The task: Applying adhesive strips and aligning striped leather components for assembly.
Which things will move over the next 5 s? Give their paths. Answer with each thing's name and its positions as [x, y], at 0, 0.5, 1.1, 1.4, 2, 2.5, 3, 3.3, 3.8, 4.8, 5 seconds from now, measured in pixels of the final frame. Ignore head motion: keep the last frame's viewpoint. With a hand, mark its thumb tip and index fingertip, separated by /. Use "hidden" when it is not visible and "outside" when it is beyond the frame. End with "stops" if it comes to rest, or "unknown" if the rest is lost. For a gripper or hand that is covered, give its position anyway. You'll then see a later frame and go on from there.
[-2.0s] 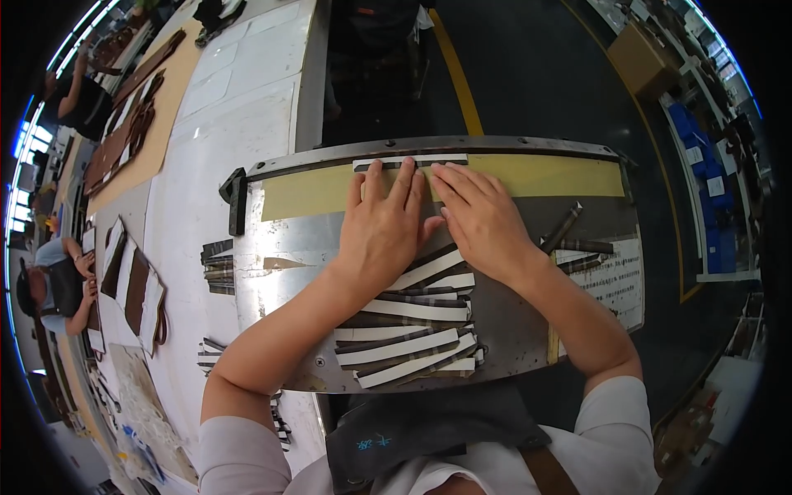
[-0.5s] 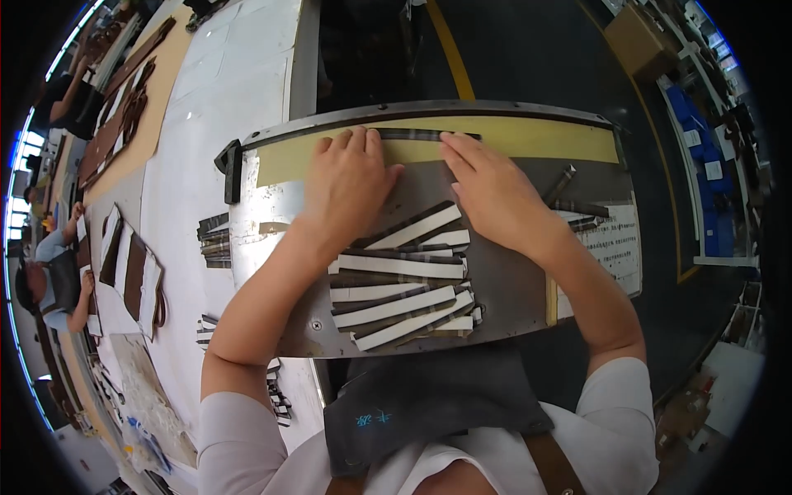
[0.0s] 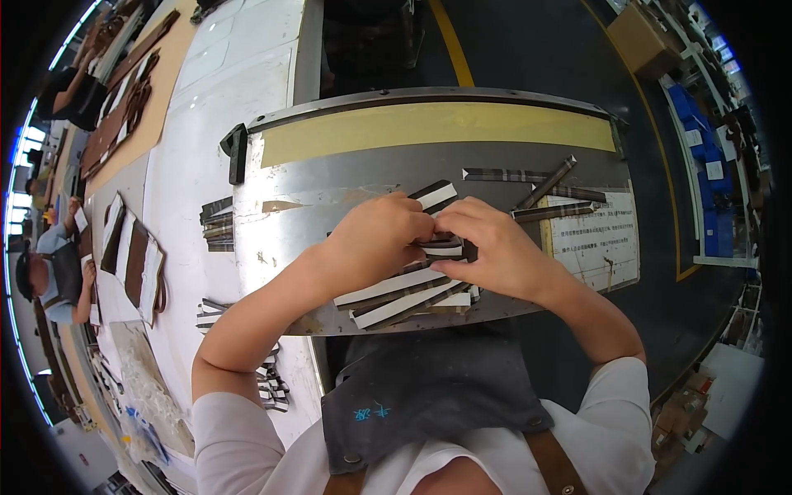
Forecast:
dark plaid strip with white backing: [418, 250] [313, 97] [403, 109] [402, 109] [402, 109] [399, 119] [402, 122] [398, 110] [400, 110] [516, 191] [524, 188]
left hand: [416, 255]/[421, 236] [306, 122]/[311, 119] [416, 160]/[403, 122] [414, 159]/[403, 120] [416, 168]/[405, 125] [419, 173]/[409, 134] [403, 165]/[399, 144] [411, 160]/[398, 122] [414, 168]/[401, 129] [386, 245]/[393, 217] [386, 250]/[382, 238]
right hand: [444, 264]/[439, 233] [432, 233]/[427, 208] [464, 118]/[459, 101] [435, 151]/[425, 121] [434, 160]/[422, 124] [439, 156]/[425, 123] [440, 160]/[422, 130] [434, 161]/[419, 125] [432, 163]/[419, 127] [495, 217]/[482, 193] [435, 253]/[424, 223]

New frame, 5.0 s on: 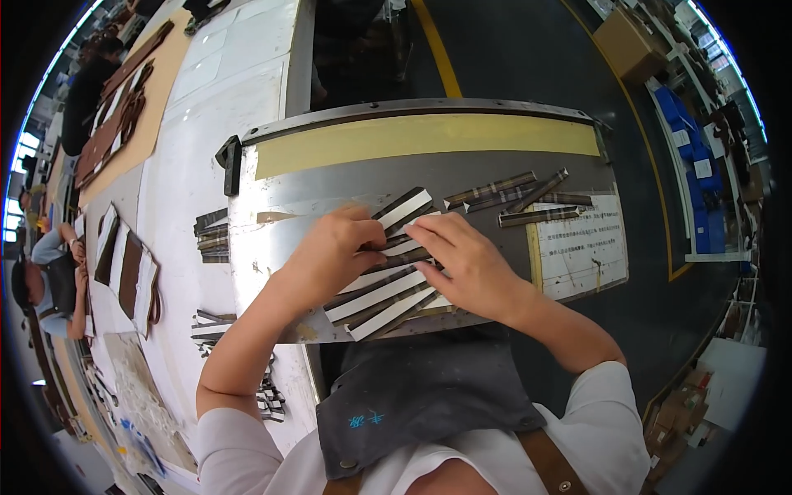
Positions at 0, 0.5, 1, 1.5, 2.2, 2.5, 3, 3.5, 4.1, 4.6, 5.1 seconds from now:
dark plaid strip with white backing: [391, 247] [397, 182] [398, 122] [396, 124] [393, 162] [402, 161] [388, 123] [387, 125] [392, 123] [402, 126] [513, 183]
dark plaid strip with white backing: [394, 214] [394, 214] [394, 214] [394, 214] [394, 214] [394, 214] [394, 214] [394, 214] [394, 214] [360, 202] [350, 178]
left hand: [377, 260]/[373, 248] [374, 189]/[368, 170] [400, 174]/[387, 134] [405, 178]/[390, 136] [407, 189]/[401, 154] [403, 187]/[404, 163] [408, 180]/[390, 134] [414, 189]/[390, 141] [398, 195]/[388, 162] [391, 183]/[374, 178] [382, 141]/[375, 160]
right hand: [425, 261]/[414, 232] [403, 196]/[396, 168] [424, 153]/[416, 129] [424, 168]/[412, 136] [436, 156]/[423, 126] [428, 176]/[407, 145] [419, 176]/[407, 137] [418, 182]/[406, 142] [422, 175]/[406, 143] [434, 171]/[420, 143] [407, 198]/[409, 187]

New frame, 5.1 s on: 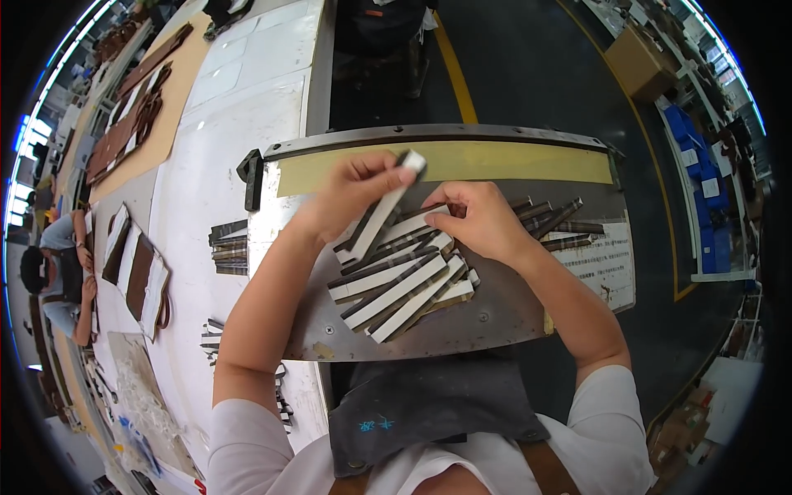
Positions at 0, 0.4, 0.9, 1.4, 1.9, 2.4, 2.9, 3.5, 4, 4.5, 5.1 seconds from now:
dark plaid strip with white backing: [382, 208] [409, 180] [409, 149] [409, 150] [411, 156] [412, 156] [410, 183] [418, 168] [417, 171] [425, 181] [420, 181]
left hand: [407, 167]/[399, 185] [416, 189]/[407, 168] [422, 204]/[406, 162] [421, 206]/[408, 162] [419, 208]/[409, 169] [409, 198]/[412, 165] [395, 189]/[396, 175] [405, 162]/[411, 166] [409, 166]/[416, 173] [419, 182]/[417, 178] [417, 179]/[418, 179]
right hand: [427, 223]/[429, 212] [442, 164]/[439, 155] [440, 184]/[433, 159] [434, 196]/[425, 163] [436, 194]/[425, 163] [438, 185]/[424, 161] [436, 188]/[429, 177] [430, 184]/[429, 174] [439, 179]/[438, 170] [442, 187]/[445, 181] [444, 187]/[449, 184]

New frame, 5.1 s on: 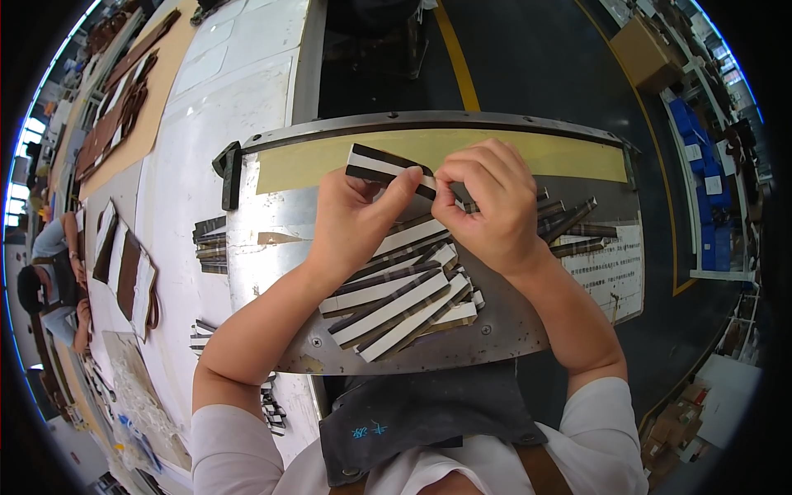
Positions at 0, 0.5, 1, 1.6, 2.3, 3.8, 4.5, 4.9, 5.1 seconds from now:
dark plaid strip with white backing: [418, 181] [419, 179] [419, 184] [427, 166] [426, 171] [431, 171] [435, 176] [432, 172] [429, 172]
left hand: [416, 174]/[417, 173] [416, 171]/[419, 185] [417, 175]/[418, 184] [421, 182]/[420, 187] [417, 187]/[416, 185] [412, 190]/[417, 179] [423, 194]/[421, 191] [420, 189]/[422, 188] [418, 187]/[420, 186]
right hand: [447, 182]/[452, 181] [432, 187]/[437, 175] [424, 198]/[423, 201] [437, 175]/[435, 171] [433, 182]/[438, 176] [433, 180]/[431, 170] [442, 184]/[443, 188] [440, 181]/[435, 184] [439, 179]/[431, 181]

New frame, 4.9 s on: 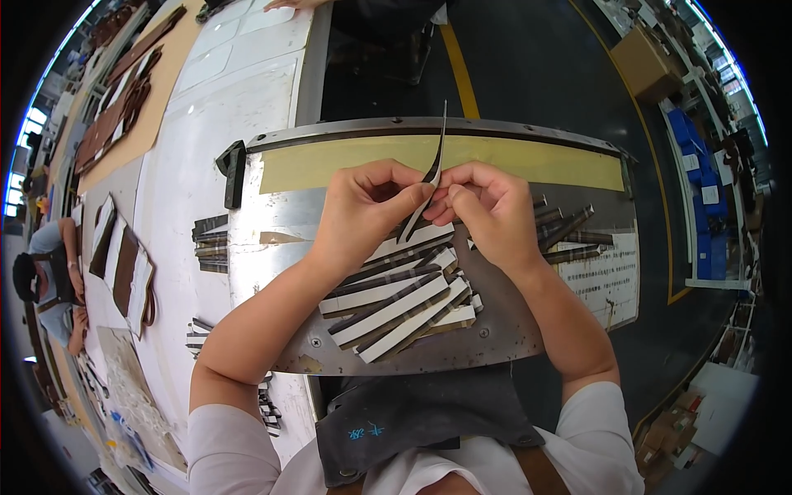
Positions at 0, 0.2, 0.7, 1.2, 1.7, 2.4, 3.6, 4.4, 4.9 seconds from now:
left hand: [421, 193]/[423, 192] [419, 191]/[420, 190] [420, 186]/[423, 181] [423, 182]/[423, 188] [421, 189]/[418, 188] [413, 188]/[414, 179] [429, 195]/[426, 172] [419, 193]/[419, 171] [418, 183]/[415, 165]
right hand: [441, 186]/[436, 189] [439, 184]/[432, 185] [446, 171]/[439, 171] [441, 177]/[434, 178] [435, 183]/[430, 180] [435, 181]/[427, 178] [443, 192]/[444, 198] [434, 195]/[436, 200] [434, 183]/[431, 183]

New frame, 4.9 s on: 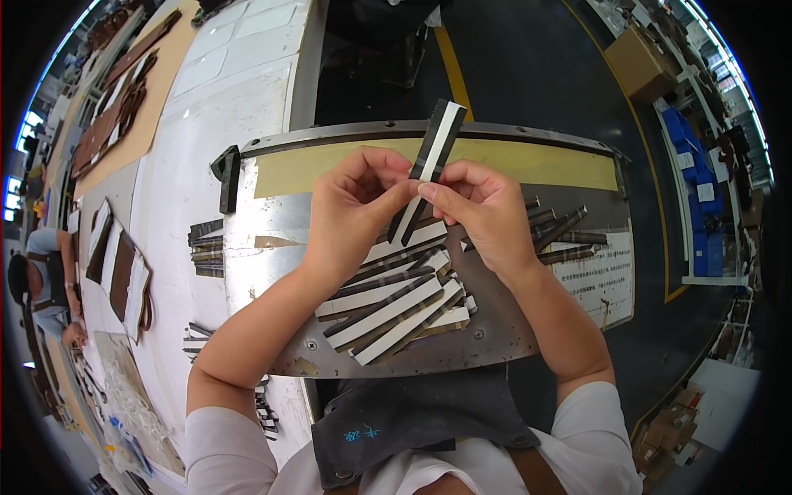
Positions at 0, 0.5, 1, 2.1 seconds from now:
left hand: [411, 185]/[408, 168] [416, 181]/[412, 176] [393, 192]/[407, 183] [406, 179]/[407, 178]
right hand: [426, 185]/[424, 185] [433, 178]/[428, 184] [434, 180]/[423, 181] [450, 170]/[443, 181]

